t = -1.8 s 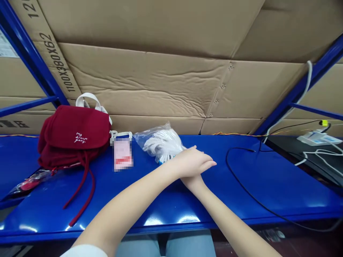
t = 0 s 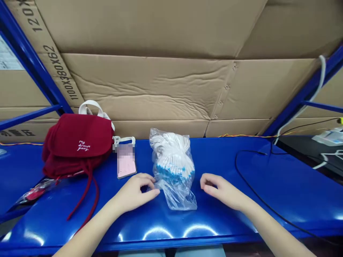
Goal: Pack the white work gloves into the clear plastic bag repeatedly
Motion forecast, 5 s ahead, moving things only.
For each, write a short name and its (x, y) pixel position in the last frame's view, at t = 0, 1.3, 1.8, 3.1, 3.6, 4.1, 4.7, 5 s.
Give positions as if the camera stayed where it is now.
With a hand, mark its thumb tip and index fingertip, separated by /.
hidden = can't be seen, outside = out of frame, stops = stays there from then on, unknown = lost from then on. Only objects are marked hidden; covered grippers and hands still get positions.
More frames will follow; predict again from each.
bundle of white work gloves with blue cuffs: (173, 158) (172, 149) (170, 147) (168, 143) stops
clear plastic bag: (173, 168) (173, 160) (173, 155) (168, 151) (168, 151) (169, 151) (166, 145) (166, 144)
left hand: (159, 190)/(158, 194) (169, 169)/(169, 173) (179, 186)/(189, 183) (172, 164)/(170, 159) (174, 161)/(175, 164) (172, 164)/(175, 163) (174, 159)/(174, 162) (162, 152)/(169, 155)
right hand: (197, 192)/(202, 194) (182, 169)/(183, 174) (177, 169)/(179, 172) (188, 156)/(186, 161) (172, 160)/(172, 169) (176, 162)/(180, 166) (171, 172)/(168, 169) (172, 173)/(169, 167)

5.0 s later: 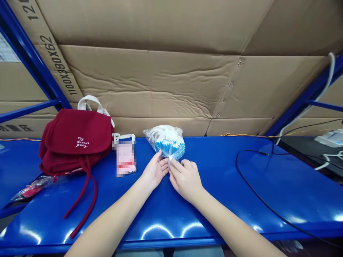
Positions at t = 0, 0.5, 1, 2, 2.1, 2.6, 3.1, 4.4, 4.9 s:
bundle of white work gloves with blue cuffs: (168, 141) (171, 142) (170, 137) (171, 151) stops
clear plastic bag: (167, 142) (170, 143) (168, 136) (171, 152) stops
left hand: (162, 150)/(169, 154) (170, 157)/(163, 156) (180, 157)/(179, 144) (168, 134)/(160, 127) (168, 137)/(160, 130) (162, 137)/(157, 133) (170, 179)/(160, 158) stops
right hand: (172, 172)/(169, 166) (166, 177)/(163, 164) (165, 197)/(160, 163) unknown

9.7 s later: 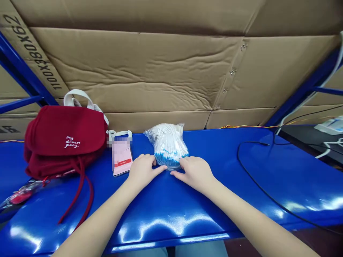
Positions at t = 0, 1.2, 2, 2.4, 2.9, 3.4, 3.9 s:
clear plastic bag: (169, 146) (165, 161) (170, 160) (169, 160) (166, 160) (168, 156) (169, 150)
left hand: (165, 166)/(154, 167) (149, 155)/(143, 147) (154, 159)/(147, 151) (159, 167)/(161, 166) (155, 160)/(156, 159) (160, 159)/(155, 167) (156, 161)/(160, 156)
right hand: (175, 172)/(183, 168) (187, 168)/(192, 171) (193, 165)/(193, 157) (192, 178)/(193, 180) (176, 188)/(167, 178) (188, 165)/(188, 168) (184, 163)/(188, 160)

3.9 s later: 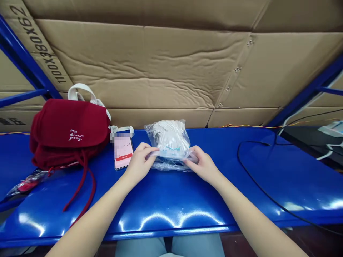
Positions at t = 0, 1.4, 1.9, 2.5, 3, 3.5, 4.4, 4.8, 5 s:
bundle of white work gloves with blue cuffs: (171, 139) (170, 143) (175, 144) (215, 154) (206, 154) (191, 151) (178, 150) stops
clear plastic bag: (170, 146) (182, 167) (184, 168) (172, 140) (160, 139) (149, 131) (145, 130) stops
left hand: (157, 155)/(161, 151) (151, 137)/(146, 125) (158, 128)/(158, 133) (154, 124)/(147, 122) (162, 139)/(163, 141) (161, 131)/(159, 124) (167, 151)/(166, 147) (168, 152)/(165, 155) (169, 150)/(166, 151)
right hand: (184, 159)/(188, 156) (174, 158)/(185, 140) (181, 157)/(186, 140) (232, 168)/(237, 152) (222, 169)/(227, 153) (204, 166)/(212, 150) (191, 149)/(191, 149) (189, 147)/(193, 150) (193, 142)/(194, 148)

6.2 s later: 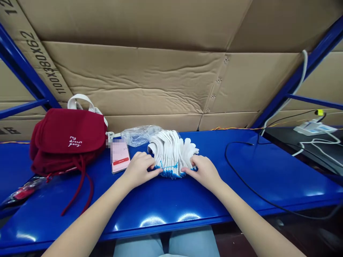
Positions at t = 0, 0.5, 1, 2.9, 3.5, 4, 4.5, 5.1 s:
bundle of white work gloves with blue cuffs: (171, 153) (169, 153) (171, 152) (163, 136) (165, 143) (161, 141) stops
thin rubber band: hidden (176, 182) hidden (186, 153) (190, 154) (195, 154) stops
left hand: (161, 170)/(151, 171) (176, 204)/(175, 184) (163, 155)/(153, 143) (163, 129)/(155, 122) (169, 138)/(151, 123) (169, 159)/(151, 137) (164, 157)/(150, 138) (164, 161)/(150, 137)
right hand: (183, 167)/(194, 168) (182, 167)/(191, 169) (179, 167)/(185, 168) (188, 156)/(184, 158) (180, 146)/(181, 138) (172, 155)/(171, 152) (170, 152)/(171, 150) (166, 154)/(169, 149)

